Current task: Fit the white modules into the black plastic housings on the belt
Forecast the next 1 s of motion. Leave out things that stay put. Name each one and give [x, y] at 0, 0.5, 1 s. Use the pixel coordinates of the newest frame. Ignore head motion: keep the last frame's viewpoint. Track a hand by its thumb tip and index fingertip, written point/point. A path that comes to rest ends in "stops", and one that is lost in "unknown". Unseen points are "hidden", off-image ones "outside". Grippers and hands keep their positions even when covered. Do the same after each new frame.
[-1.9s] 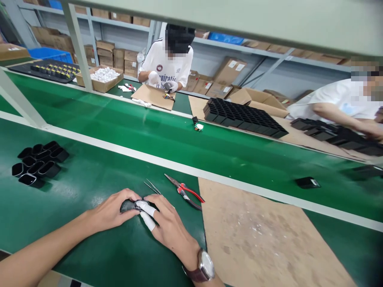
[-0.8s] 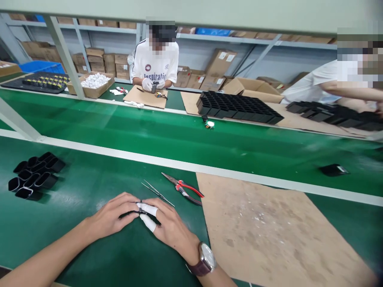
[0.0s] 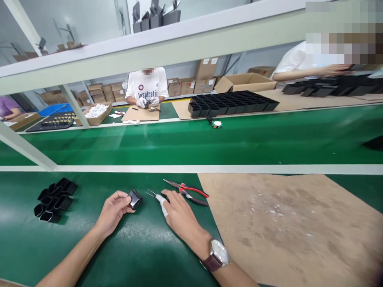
black housing with fitted module: [135, 199] [117, 155] [124, 154]
left hand: [131, 198]/[129, 199] [118, 155]/[118, 155] [81, 183]/[79, 180]
right hand: [166, 203]/[158, 199] [167, 206]/[158, 204] [161, 222]/[146, 220]

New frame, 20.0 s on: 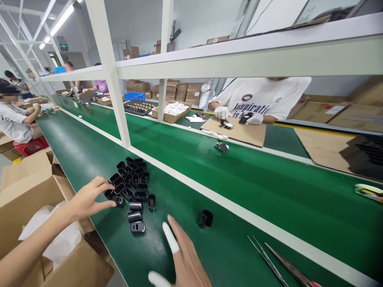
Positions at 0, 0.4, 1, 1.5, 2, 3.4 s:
black plastic housing with slots: [138, 227] [138, 227] [138, 227] [138, 227] [138, 222] [134, 208]
black plastic housing: [135, 217] [135, 217] [135, 217] [138, 212] [136, 212] [136, 199]
black plastic housing: [136, 206] [137, 204] [139, 201] [141, 202] [141, 202] [138, 191]
left hand: [114, 202]/[116, 187] [118, 206]/[120, 205] [117, 206]/[126, 195] [131, 210]/[135, 211] [133, 233]/[137, 217] [126, 209]/[124, 184]

